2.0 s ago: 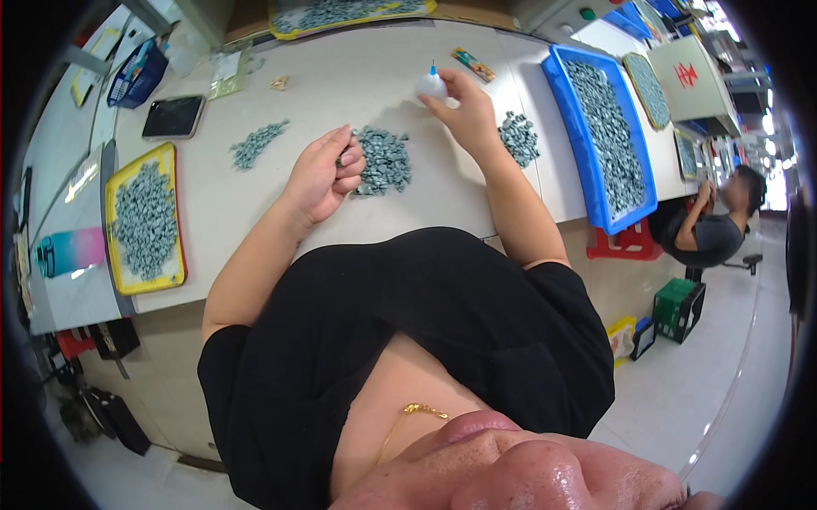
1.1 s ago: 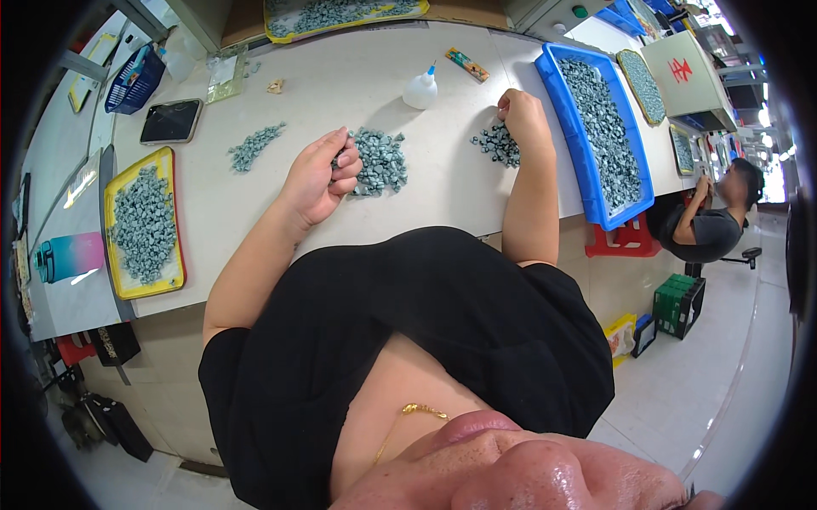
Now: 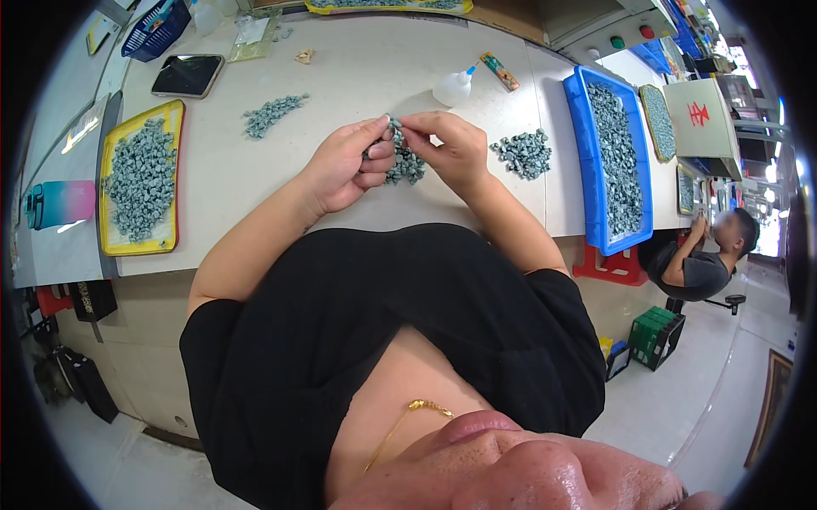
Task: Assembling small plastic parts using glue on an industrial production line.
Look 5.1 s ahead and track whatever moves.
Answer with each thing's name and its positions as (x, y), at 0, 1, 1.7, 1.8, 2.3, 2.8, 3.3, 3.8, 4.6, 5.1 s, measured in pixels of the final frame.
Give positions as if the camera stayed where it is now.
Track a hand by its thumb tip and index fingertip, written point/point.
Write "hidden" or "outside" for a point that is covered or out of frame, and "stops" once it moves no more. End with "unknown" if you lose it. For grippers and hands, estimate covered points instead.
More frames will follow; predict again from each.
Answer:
white glue bottle with blue nozzle: (452, 88) (452, 88) (452, 88) (454, 89) (439, 95) (416, 118) (451, 95) (448, 97) (441, 104) (438, 107)
handful of small grey-green plastic parts: (368, 153) hidden (354, 144) (355, 141) hidden hidden hidden (353, 147) (352, 155) (351, 158)
small grey-green plastic part: hidden hidden (380, 98) (380, 98) (387, 105) (363, 104) (374, 98) (386, 114) (371, 107) (372, 112)
left hand: (384, 118)/(383, 138) (386, 118)/(386, 137) (369, 122)/(378, 116) (367, 117)/(379, 116) (363, 109)/(377, 97) (358, 101)/(367, 107) (361, 97)/(371, 99) (375, 102)/(377, 104) (365, 96)/(367, 119) (368, 96)/(363, 123)
right hand: (406, 132)/(405, 119) (398, 141)/(401, 130) (462, 94)/(478, 61) (441, 98)/(457, 71) (429, 105)/(437, 80) (410, 134)/(407, 106) (441, 104)/(445, 76) (431, 109)/(447, 74) (439, 115)/(446, 89) (442, 114)/(441, 95)

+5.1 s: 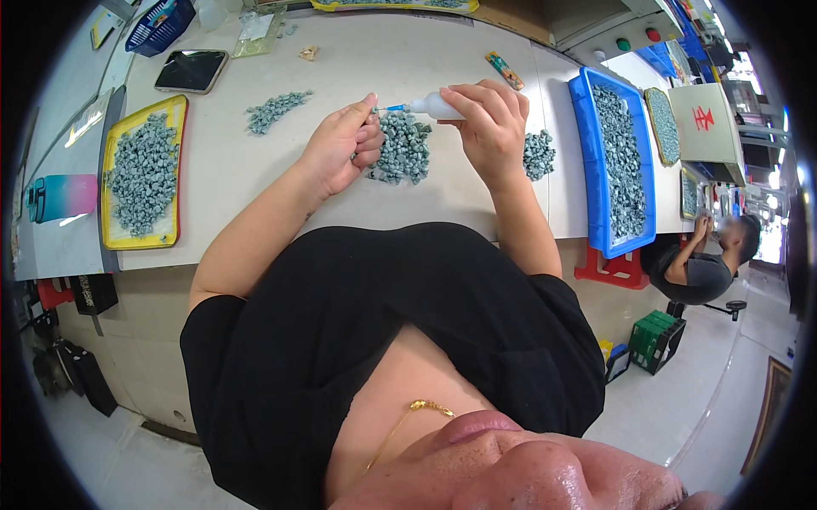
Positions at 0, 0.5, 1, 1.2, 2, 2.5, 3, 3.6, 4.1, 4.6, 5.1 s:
white glue bottle with blue nozzle: (442, 106) (444, 106) (462, 92) stops
small grey-green plastic part: (375, 110) (378, 112) (373, 111) (374, 113) (386, 119) (393, 121) (392, 118) (393, 119) (393, 124) (398, 123) (398, 129)
small dark grey-green plastic cap: hidden hidden hidden hidden (516, 78) (399, 118) (398, 116) (396, 120) (396, 125) (402, 123) (401, 131)
left hand: (371, 94)/(366, 120) (374, 95)/(369, 123) (367, 100)/(373, 125) (364, 100)/(368, 124) (379, 104)/(377, 133) (389, 110)/(389, 136) (385, 108)/(388, 133) (387, 110)/(391, 135) (384, 111)/(388, 133) (388, 111)/(389, 137) (391, 119)/(390, 142)
right hand: (446, 113)/(445, 94) (457, 112)/(448, 96) (451, 100)/(471, 78) (490, 89)/(507, 68) (524, 86)/(521, 73) (413, 124)/(407, 113) (408, 127)/(407, 116) (399, 131)/(405, 125) (395, 140)/(404, 134) (404, 132)/(416, 128) (400, 148)/(407, 140)

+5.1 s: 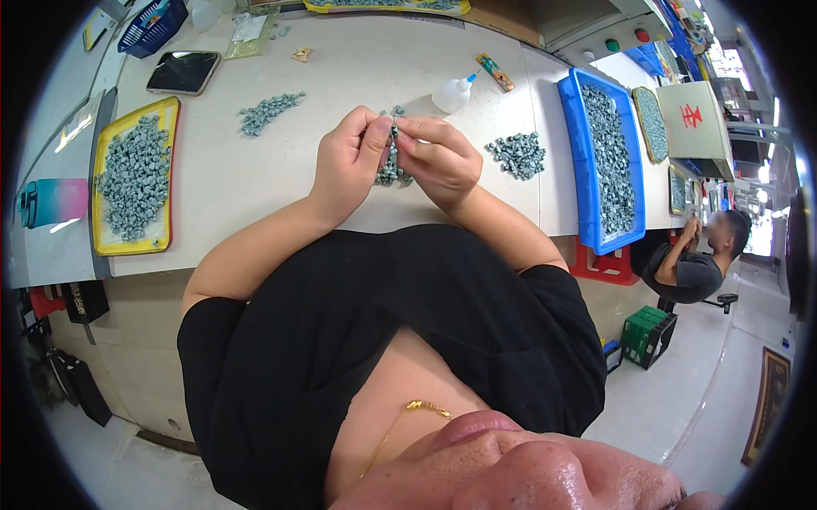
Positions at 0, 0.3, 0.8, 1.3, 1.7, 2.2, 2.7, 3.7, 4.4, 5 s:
white glue bottle with blue nozzle: (452, 94) (452, 94) (452, 94) (454, 93) (455, 94) (463, 92) (456, 95) (434, 107) (465, 93) (446, 103)
small grey-green plastic part: hidden hidden hidden hidden (411, 200) hidden hidden hidden (375, 110) (378, 113)
left hand: (386, 120)/(384, 143) (388, 118)/(383, 141) (376, 111)/(380, 132) (369, 105)/(384, 111) (355, 107)/(370, 103) (414, 201)/(430, 198) (395, 124)/(392, 141) unknown
right hand: (394, 149)/(402, 140) (394, 138)/(400, 127) (507, 86)/(510, 69) (443, 93)/(450, 74) (447, 93)/(449, 73) (454, 89)/(457, 70) (439, 101)/(452, 75) (431, 119)/(436, 94) (444, 105)/(464, 79) (451, 108)/(447, 90)

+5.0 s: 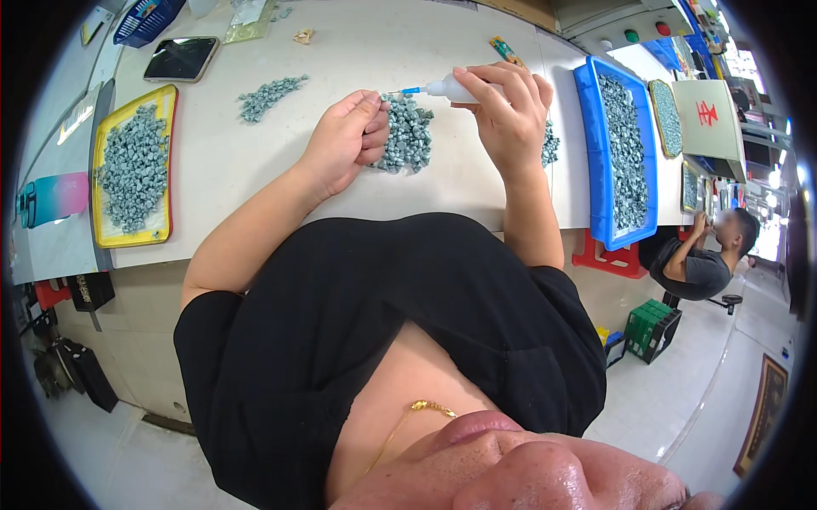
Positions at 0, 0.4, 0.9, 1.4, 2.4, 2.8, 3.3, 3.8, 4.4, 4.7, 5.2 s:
white glue bottle with blue nozzle: (457, 88) (452, 91) (467, 80) stops
small grey-green plastic part: (384, 97) (384, 98) (384, 101) hidden hidden hidden (368, 105) (395, 102) (394, 107) (392, 113) hidden
small dark grey-green plastic cap: hidden hidden hidden hidden hidden hidden (387, 111) (407, 98) (400, 107) (396, 113) hidden
left hand: (377, 95)/(384, 109) (378, 95)/(385, 111) (378, 101)/(382, 111) (381, 102)/(386, 114) (363, 98)/(368, 114) (371, 103)/(376, 118) (363, 103)/(370, 114) (384, 101)/(389, 117) (386, 103)/(392, 119) (386, 106)/(387, 121) (383, 100)/(387, 112)
right hand: (462, 93)/(458, 75) (461, 98)/(451, 78) (460, 85)/(478, 63) (554, 119)/(562, 115) (534, 69)/(530, 66) (435, 99)/(428, 84) (395, 128)/(395, 114) (414, 117)/(414, 99) (410, 129)/(405, 104) (405, 130)/(401, 110) (513, 79)/(514, 65)

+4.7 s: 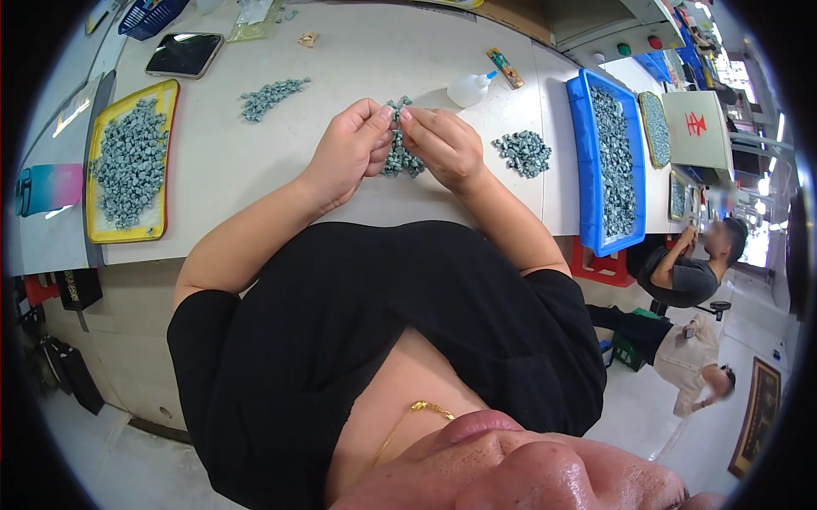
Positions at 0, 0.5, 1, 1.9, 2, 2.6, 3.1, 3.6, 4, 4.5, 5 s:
white glue bottle with blue nozzle: (468, 89) (468, 89) (468, 90) (465, 94) (456, 96) (447, 100) (469, 87) stops
handful of small grey-green plastic parts: hidden hidden (362, 120) hidden hidden hidden hidden (354, 141) (363, 145) stops
small grey-green plastic part: hidden hidden hidden (383, 98) (382, 98) (382, 100) (380, 101) (392, 102) (395, 105) (404, 114) (405, 112)
small dark grey-green plastic cap: hidden hidden hidden hidden hidden hidden hidden hidden (479, 137) (411, 116) (413, 111)
left hand: (389, 110)/(389, 125) (385, 105)/(389, 116) (371, 97)/(383, 106) (375, 92)/(386, 95) (372, 92)/(382, 102) (373, 92)/(380, 107) (372, 99)/(379, 108) (380, 101)/(394, 104) (386, 102)/(395, 111) (392, 111)/(399, 120) (392, 109)/(405, 119)
right hand: (405, 135)/(403, 114) (510, 89)/(513, 76) (449, 98)/(473, 80) (448, 103)/(465, 74) (448, 106)/(459, 80) (452, 107)/(449, 87) (457, 93)/(477, 76) (510, 132)/(511, 122) (487, 144)/(486, 135) (419, 125)/(419, 111) (419, 119)/(423, 110)

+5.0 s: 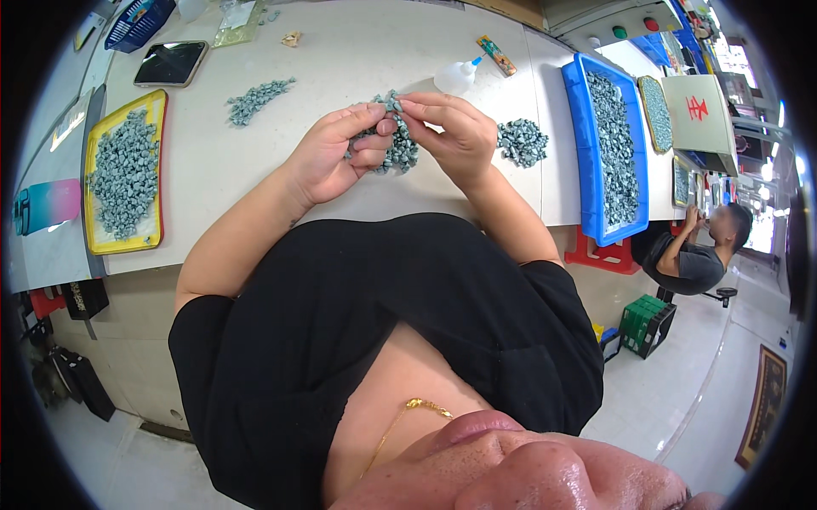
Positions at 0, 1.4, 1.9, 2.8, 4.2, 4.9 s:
handful of small grey-green plastic parts: (354, 145) (348, 120) (368, 140) (359, 140) (343, 140) (341, 135)
left hand: (376, 106)/(390, 114) (375, 108)/(376, 117) (378, 108)/(390, 125) (378, 111)/(385, 132) (361, 106)/(363, 126) (357, 106)/(358, 123)
right hand: (404, 114)/(406, 105) (391, 119)/(397, 107) (399, 115)/(398, 97) (399, 120)/(400, 104) (421, 122)/(408, 110) (413, 128)/(405, 127)

